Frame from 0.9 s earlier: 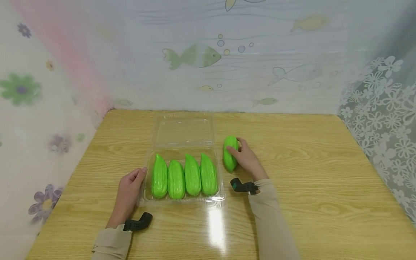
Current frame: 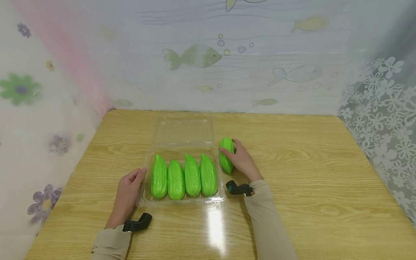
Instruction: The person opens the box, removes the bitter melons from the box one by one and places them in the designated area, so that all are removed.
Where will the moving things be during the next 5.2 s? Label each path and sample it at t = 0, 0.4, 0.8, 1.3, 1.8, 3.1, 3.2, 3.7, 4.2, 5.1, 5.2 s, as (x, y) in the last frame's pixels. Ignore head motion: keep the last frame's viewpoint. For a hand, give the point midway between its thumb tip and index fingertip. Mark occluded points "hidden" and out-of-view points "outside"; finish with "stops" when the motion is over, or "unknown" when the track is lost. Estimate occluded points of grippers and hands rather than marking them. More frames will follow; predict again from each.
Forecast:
right hand: (225, 143) (226, 143) (226, 143) (229, 141) (235, 137) (218, 138) (216, 139) (205, 144) (196, 147) (165, 159) (162, 160)

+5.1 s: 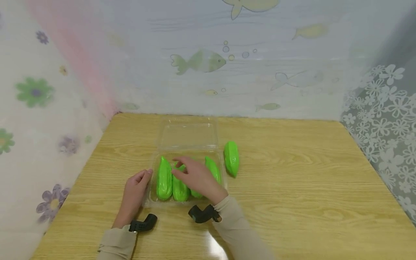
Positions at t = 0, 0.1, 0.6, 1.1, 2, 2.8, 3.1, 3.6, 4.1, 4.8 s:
green bitter melon: (164, 179) (164, 179) (164, 179) (162, 179) (162, 180) (160, 180) (161, 180) (162, 176) (166, 178) (184, 174)
right hand: (170, 165) (167, 165) (161, 164) (158, 167) (159, 171) (154, 169) (154, 168) (157, 160) (159, 159) (178, 155)

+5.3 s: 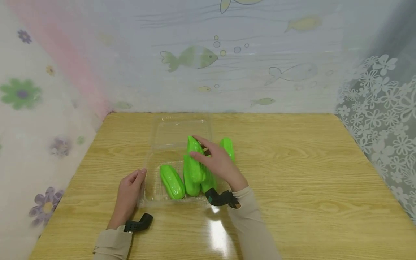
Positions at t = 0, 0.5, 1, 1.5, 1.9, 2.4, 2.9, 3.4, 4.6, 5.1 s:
green bitter melon: (196, 160) (209, 153) (220, 150) (232, 149) (236, 149) (240, 150) (243, 154) (244, 155) stops
right hand: (190, 144) (205, 137) (217, 135) (232, 133) (236, 134) (240, 135) (241, 139) (241, 142) (242, 142) (247, 138)

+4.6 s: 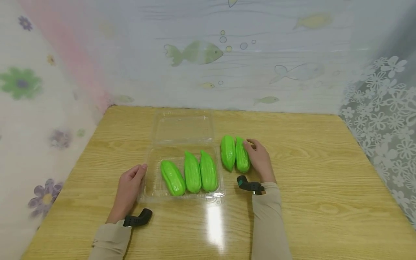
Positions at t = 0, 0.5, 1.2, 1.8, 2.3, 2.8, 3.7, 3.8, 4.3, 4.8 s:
right hand: (244, 140) (249, 136) (243, 130) (227, 129) (214, 131) (196, 138) (180, 151) (178, 153) (167, 164) (161, 171)

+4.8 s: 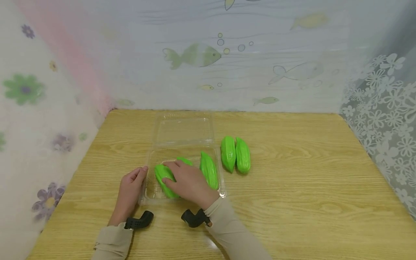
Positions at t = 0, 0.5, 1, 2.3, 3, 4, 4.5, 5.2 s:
green bitter melon: (167, 181) (166, 179) (165, 179) (175, 160) (194, 149) (221, 139) (232, 138) (249, 141)
right hand: (161, 171) (161, 178) (158, 180) (176, 157) (194, 141) (223, 132) (233, 131) (251, 131)

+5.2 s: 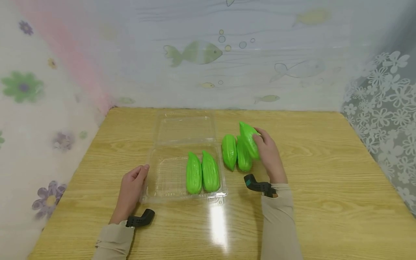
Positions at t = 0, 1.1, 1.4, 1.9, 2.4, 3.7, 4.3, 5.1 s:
green bitter melon: (250, 139) (258, 146) (257, 149) (256, 151) hidden (253, 148) stops
left hand: (144, 174) (143, 169) (143, 169) (144, 168) (144, 165) (145, 163) stops
right hand: (253, 129) (260, 136) (258, 139) (256, 141) unknown

